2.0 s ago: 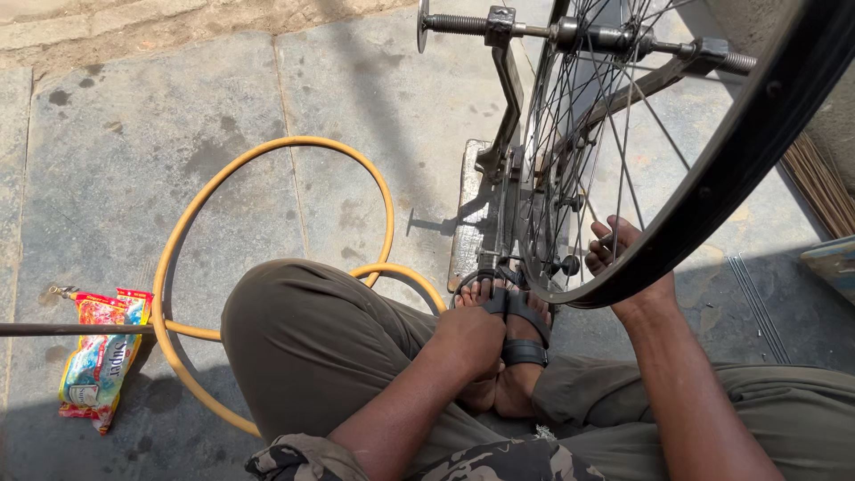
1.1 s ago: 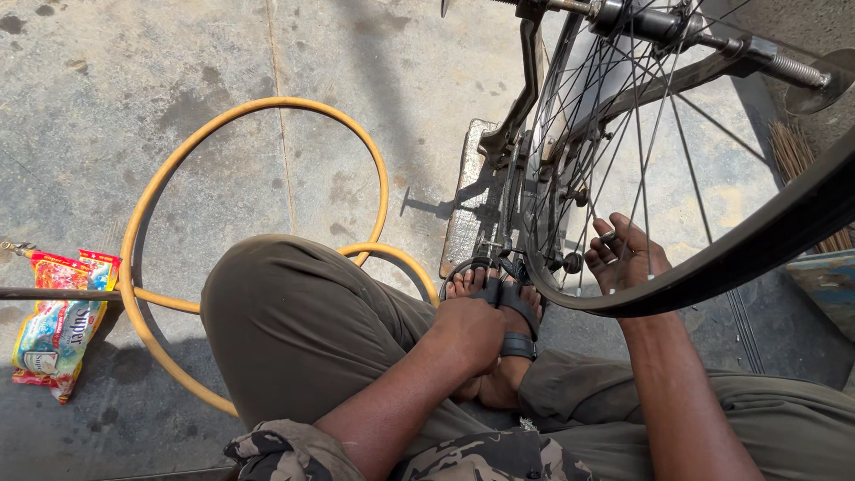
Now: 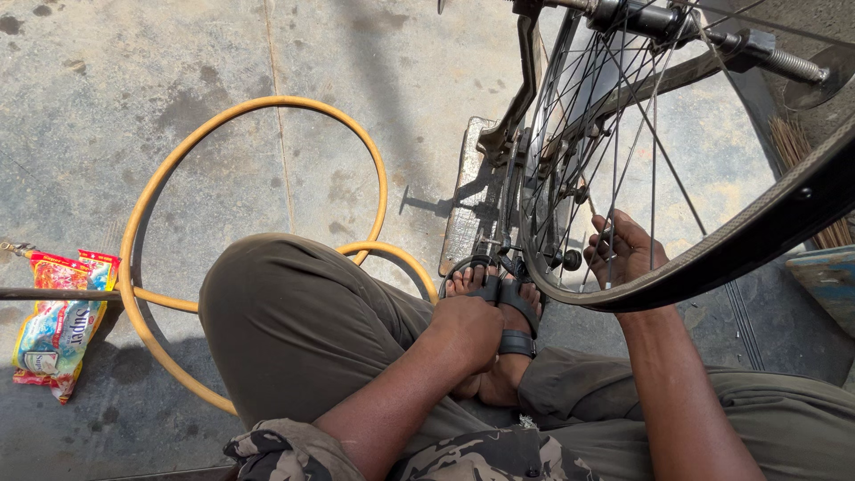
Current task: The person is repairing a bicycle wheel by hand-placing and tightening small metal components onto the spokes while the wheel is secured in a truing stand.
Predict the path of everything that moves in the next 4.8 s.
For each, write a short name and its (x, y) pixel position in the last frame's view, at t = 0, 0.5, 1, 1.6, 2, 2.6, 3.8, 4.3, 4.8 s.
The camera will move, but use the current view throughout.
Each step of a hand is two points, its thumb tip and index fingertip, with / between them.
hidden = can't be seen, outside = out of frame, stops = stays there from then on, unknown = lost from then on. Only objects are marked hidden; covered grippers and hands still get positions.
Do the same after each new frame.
black spoked bicycle wheel: (668, 147) (666, 148) (660, 153) (652, 158) (648, 162) (651, 155) (644, 155) (646, 150) (652, 148)
round metal spoke wrench: (605, 240) (608, 238) (703, 318) (658, 344) (666, 347) (594, 338) (609, 312) (606, 312) (613, 328)
left hand: (481, 348)/(485, 324) (480, 351)/(486, 333) (482, 362)/(486, 342) (496, 225)/(472, 246) (491, 244)/(493, 226) (485, 209)/(473, 207) (485, 210)/(474, 213) stops
right hand: (620, 221)/(618, 215) (620, 219)/(617, 216) (741, 272)/(686, 273) (612, 327)/(624, 313) (641, 341)/(630, 328) (548, 331)/(583, 325) (576, 293)/(580, 276) (565, 303)/(576, 279) (567, 305)/(584, 292)

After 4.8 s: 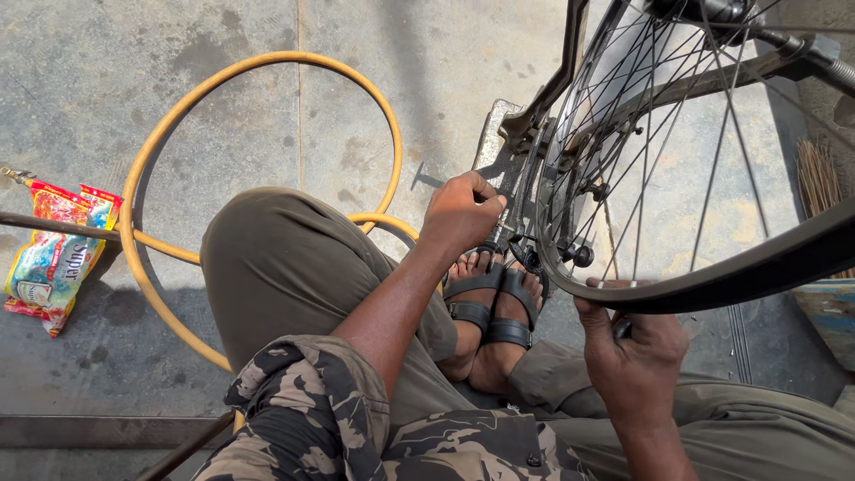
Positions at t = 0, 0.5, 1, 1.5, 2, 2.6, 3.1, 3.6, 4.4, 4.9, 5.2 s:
black spoked bicycle wheel: (684, 147) (683, 150) (680, 152) (678, 153) (679, 155) (678, 156) (680, 153) (700, 151) (538, 102) (515, 92) (511, 133)
round metal spoke wrench: (621, 326) (600, 319) (602, 319) (602, 319) (603, 319) (602, 317) (651, 330) (640, 327) (687, 292) (681, 205) (616, 224)
left hand: (502, 199)/(490, 202) (502, 200)/(490, 203) (503, 201)/(490, 204) (503, 202)/(491, 206) (504, 202)/(491, 205) (503, 204)/(491, 207) (505, 204)/(492, 207) (506, 213)/(492, 208) (516, 265)/(514, 246) (521, 239)/(519, 219) (550, 221)/(547, 211)
right hand: (577, 298)/(594, 287) (547, 305)/(581, 266) (546, 308)/(582, 271) (547, 312)/(582, 277) (546, 309)/(583, 273) (558, 289)/(570, 272) (610, 304)/(624, 299) (597, 307)/(612, 298) (698, 282)/(695, 277) (705, 199)/(682, 192) (627, 223)/(617, 210)

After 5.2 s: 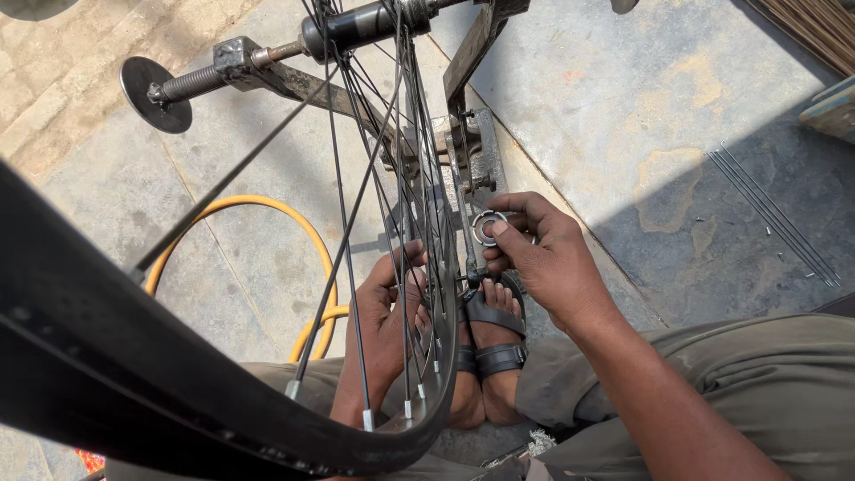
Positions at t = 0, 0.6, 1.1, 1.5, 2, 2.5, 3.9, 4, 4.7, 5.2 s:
black spoked bicycle wheel: (321, 227) (291, 201) (373, 175) (362, 184) (290, 207) (284, 212) (294, 208) (302, 206) (310, 212) (312, 226)
round metal spoke wrench: (490, 228) (490, 241) (508, 256) (495, 253) (443, 279) (432, 288) (429, 302) (433, 297) (444, 290) (441, 282)
left hand: (418, 274)/(421, 256) (430, 284)/(423, 262) (426, 310)/(418, 313) (423, 308)/(419, 306) (424, 287)/(414, 262) (403, 268)/(411, 258) (441, 297)/(430, 288) (447, 295)/(420, 295) (427, 278)/(429, 273) (428, 282)/(423, 264)
right hand: (494, 226)/(488, 208) (498, 235)/(478, 223) (504, 262)/(477, 238) (492, 254)/(472, 231) (442, 269)/(447, 261) (435, 285)/(442, 272) (453, 306)/(449, 270) (455, 326)/(445, 274) (449, 295)/(451, 278) (441, 295)/(450, 279)

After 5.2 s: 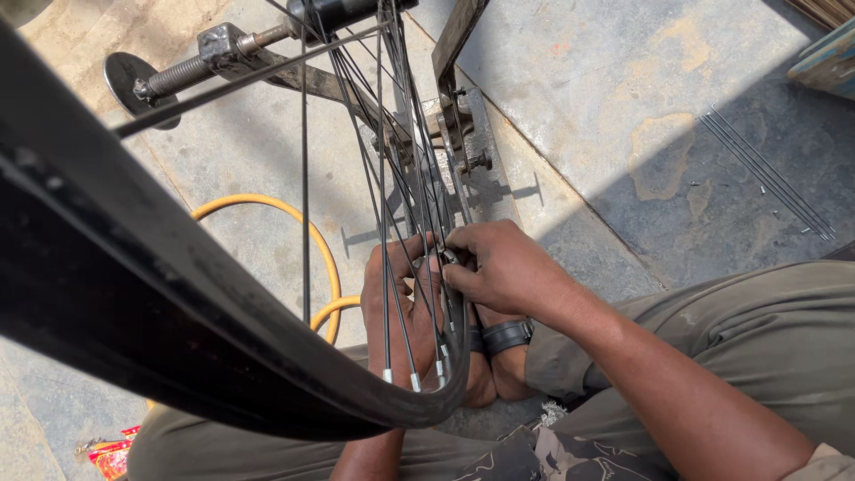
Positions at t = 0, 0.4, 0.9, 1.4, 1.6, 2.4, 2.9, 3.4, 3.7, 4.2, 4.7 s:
black spoked bicycle wheel: (307, 214) (300, 196) (299, 196) (301, 196) (303, 198) (303, 201) (305, 206) (301, 208) (297, 209) (297, 207) (474, 118)
round metal spoke wrench: (445, 258) (453, 249) (476, 248) (484, 235) (468, 245) (450, 254) (451, 250) (448, 251) (452, 251) (451, 252) (452, 270)
left hand: (431, 258)/(424, 241) (436, 262)/(428, 250) (433, 252)/(432, 238) (429, 253)/(431, 236) (432, 257)/(429, 240) (441, 258)/(431, 244) (440, 263)/(431, 247) (438, 263)/(429, 249) (436, 262)/(426, 252) (435, 267)/(434, 250) (413, 291)/(410, 268)
right hand: (446, 271)/(454, 253) (452, 250)/(443, 230) (478, 247)/(473, 228) (482, 240)/(485, 216) (465, 253)/(469, 228) (448, 262)/(455, 240) (447, 262)/(448, 240) (445, 263)/(446, 238) (449, 261)/(450, 237) (444, 269)/(447, 239) (447, 280)/(446, 252)

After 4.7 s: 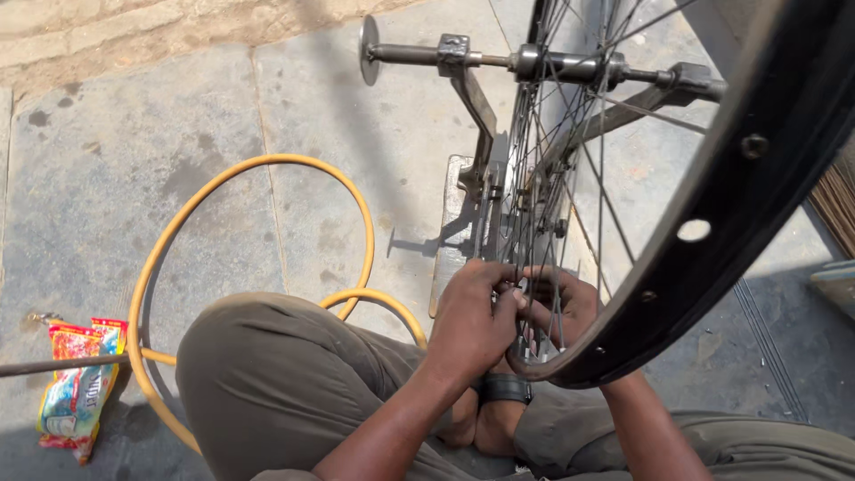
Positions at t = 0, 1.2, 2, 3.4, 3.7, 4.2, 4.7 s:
black spoked bicycle wheel: (641, 180) (585, 145) (588, 145) (595, 144) (598, 146) (604, 155) (600, 161)
round metal spoke wrench: (521, 291) (556, 273) (545, 274) (541, 276) (589, 253) (584, 301) (572, 303)
left hand: (512, 289)/(512, 270) (529, 338)/(520, 321) (544, 342)/(525, 321) (534, 333)/(527, 303) (532, 338)/(527, 325) stops
right hand: (516, 298)/(519, 275) (555, 272)/(557, 257) (547, 277)/(548, 260) (544, 276)/(556, 260) (593, 259)/(597, 239) (579, 295)/(578, 277) (593, 301)/(582, 284)

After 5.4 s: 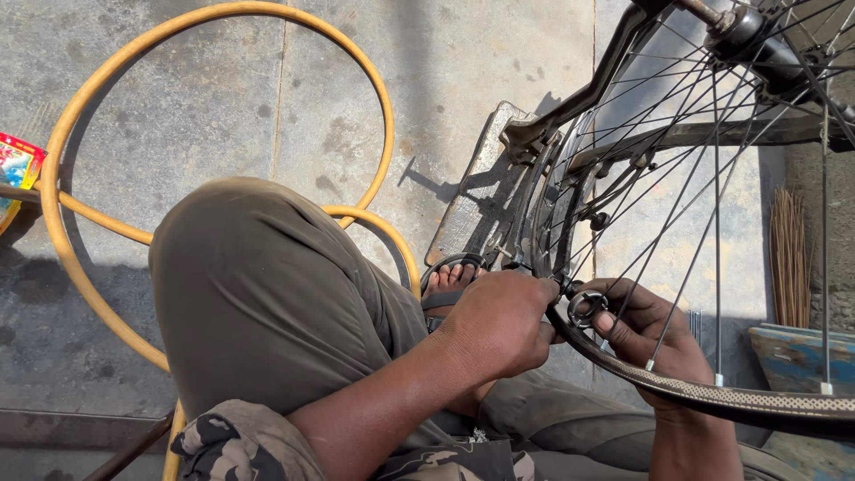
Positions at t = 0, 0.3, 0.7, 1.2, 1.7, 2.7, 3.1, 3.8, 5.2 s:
black spoked bicycle wheel: (715, 200) (721, 203) (723, 203) (721, 192) (722, 183) (707, 168) (719, 187) (712, 184) (698, 180)
round metal spoke wrench: (586, 309) (588, 310) (575, 292) (633, 334) (731, 403) (600, 348) (667, 390) (679, 391) (586, 353)
left hand: (543, 334)/(539, 312) (539, 330)/(539, 309) (536, 331)/(536, 305) (534, 209)/(516, 189) (523, 180)/(508, 171) (526, 188)/(513, 184) (526, 193)/(513, 189) stops
right hand: (602, 317)/(591, 292) (583, 308)/(579, 292) (577, 298)/(578, 275) (794, 326)/(718, 344) (689, 347)/(698, 352) (539, 342)/(573, 338) (631, 345)/(645, 331) (597, 355)/(656, 319) (525, 339)/(560, 333)

